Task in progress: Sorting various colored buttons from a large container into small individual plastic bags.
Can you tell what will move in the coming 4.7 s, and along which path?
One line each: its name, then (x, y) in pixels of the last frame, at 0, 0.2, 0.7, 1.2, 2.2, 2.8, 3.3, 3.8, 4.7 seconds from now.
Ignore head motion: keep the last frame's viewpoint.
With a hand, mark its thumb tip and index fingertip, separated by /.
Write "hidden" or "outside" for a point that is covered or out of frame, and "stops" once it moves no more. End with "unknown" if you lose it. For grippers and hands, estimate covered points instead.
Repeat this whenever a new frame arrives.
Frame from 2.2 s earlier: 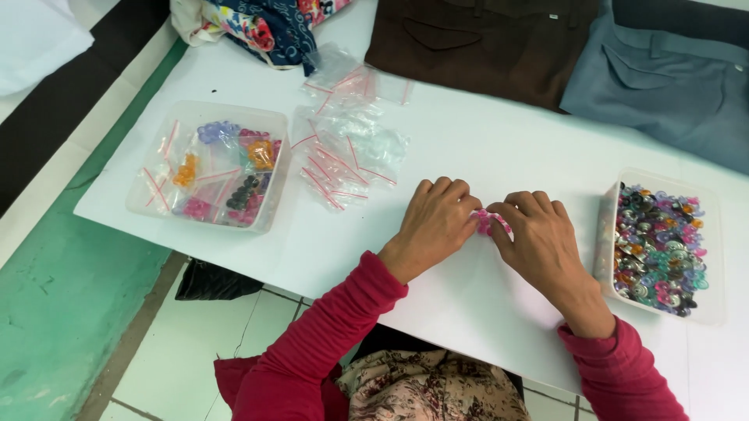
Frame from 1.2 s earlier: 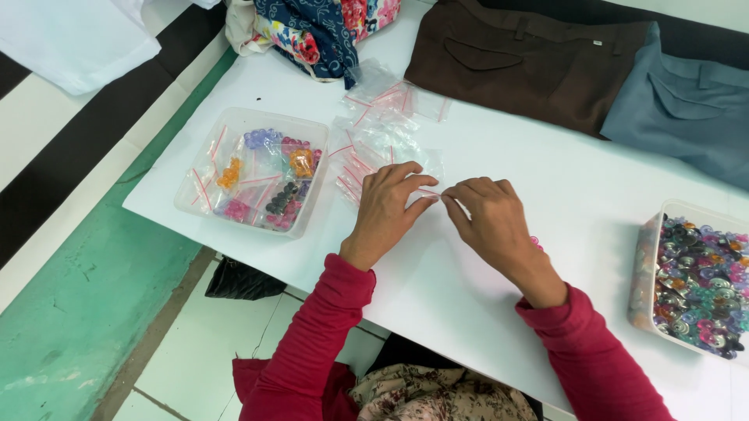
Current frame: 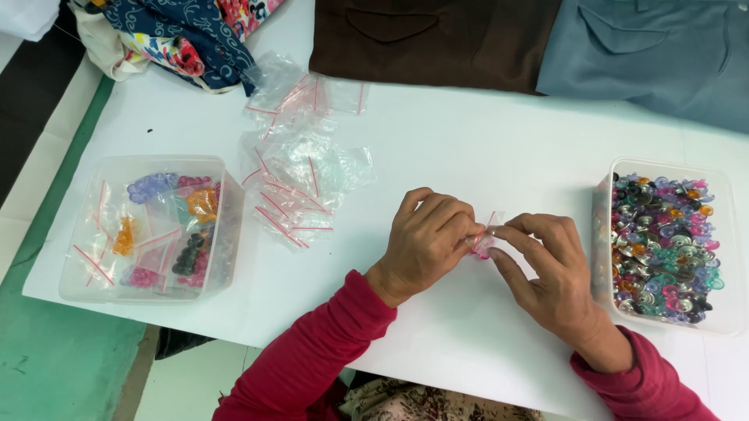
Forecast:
small clear zip bag with red seal: (487, 232) (488, 239) (476, 247) (448, 215) (459, 238) (464, 247) (449, 224) stops
left hand: (480, 230)/(470, 234) (488, 227)/(475, 242) (500, 276)/(504, 216) (472, 234)/(464, 191) (470, 254)/(476, 213) (483, 263)/(492, 225) (472, 247)/(471, 199) (471, 251)/(472, 203) (467, 253)/(467, 199)
right hand: (493, 245)/(493, 230) (476, 272)/(492, 250) (496, 261)/(492, 264) (506, 237)/(502, 223) (504, 234)/(499, 221) (482, 269)/(486, 238) (506, 244)/(505, 239) (486, 255)/(479, 242) (491, 248)/(491, 220)

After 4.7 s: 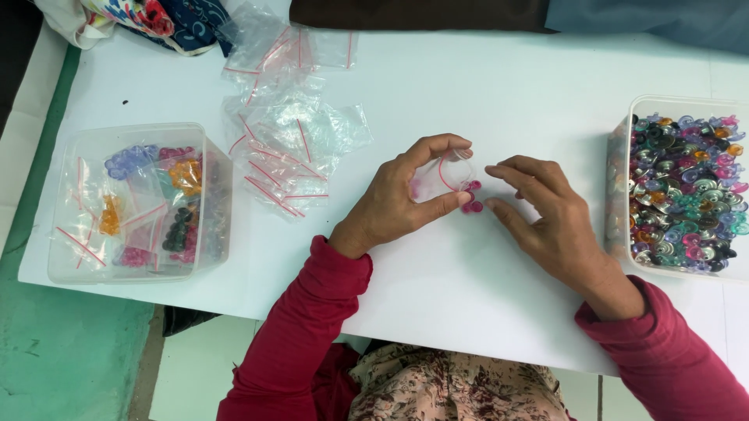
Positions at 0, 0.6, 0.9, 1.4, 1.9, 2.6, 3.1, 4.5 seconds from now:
small clear zip bag with red seal: (442, 175) (448, 188) (459, 195) (457, 194) (450, 189) (453, 195) (433, 180) (447, 215)
bunch of pink buttons: (472, 198) (473, 192) (459, 194) (457, 195) (453, 191) (455, 191) (416, 186) (425, 236)
left hand: (467, 203)/(465, 144) (472, 211)/(474, 158) (478, 220)/(482, 169) (479, 216)/(483, 165) (470, 211)/(473, 160) (474, 218)/(479, 166) (460, 202)/(457, 143) (453, 200)/(490, 190)
right hand: (494, 199)/(493, 168) (487, 205)/(488, 191) (493, 203)/(494, 189) (499, 195)/(493, 187) (470, 212)/(470, 201) (488, 202)/(482, 191) (497, 187)/(488, 171) (463, 222)/(471, 166)

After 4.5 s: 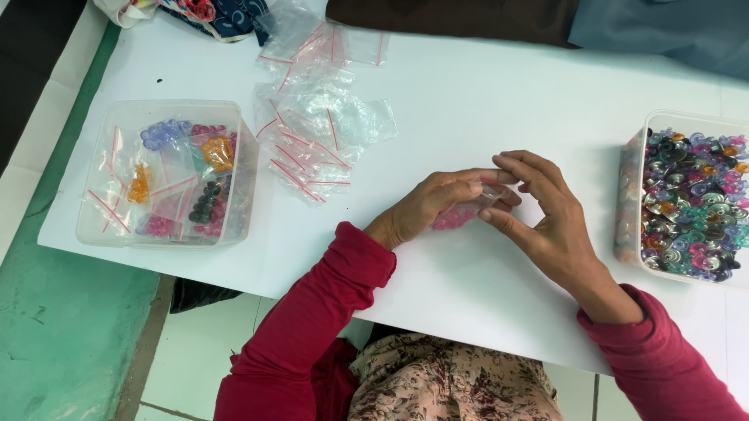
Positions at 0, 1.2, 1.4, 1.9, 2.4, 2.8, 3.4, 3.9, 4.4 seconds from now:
small clear zip bag with red seal: (470, 205) (501, 179) (495, 174) (501, 183) (512, 196) (513, 186) (515, 186) (513, 192) (521, 184)
bunch of pink buttons: (453, 219) (501, 200) (494, 195) (490, 198) (496, 208) (492, 214) (497, 211) (499, 207) (503, 209)
left hand: (479, 189)/(514, 185) (495, 185)/(494, 189) (485, 181)/(493, 178) (488, 186)/(491, 185) (496, 196)/(497, 183) (495, 199)/(491, 198) (499, 203)/(492, 201) (496, 199)/(489, 198) (500, 218)/(491, 206)
right hand: (484, 214)/(496, 160) (515, 193)/(526, 154) (507, 207)/(502, 189) (503, 206)/(519, 204) (511, 190)/(507, 191) (501, 199)/(502, 202) (498, 203)/(502, 204) (504, 195)/(506, 204) (505, 199)/(502, 198)

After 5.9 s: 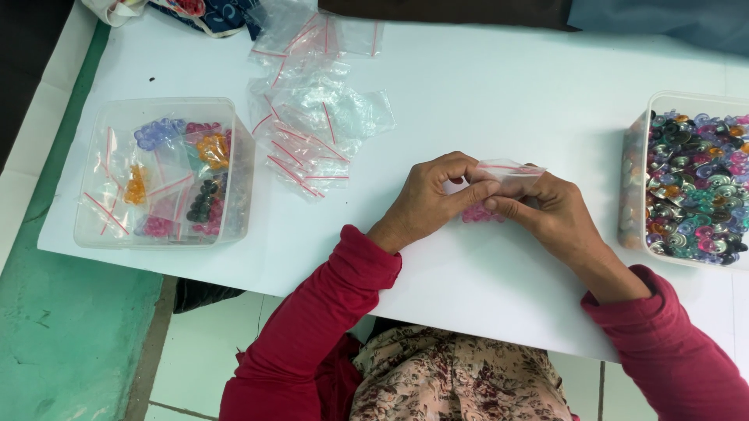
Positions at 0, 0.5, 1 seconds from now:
small clear zip bag with red seal: (501, 186) (489, 195) (477, 203)
left hand: (494, 187)/(485, 190) (490, 180)/(490, 169) (491, 191)/(489, 188)
right hand: (482, 202)/(485, 201) (478, 208)/(483, 209) (506, 190)/(508, 190)

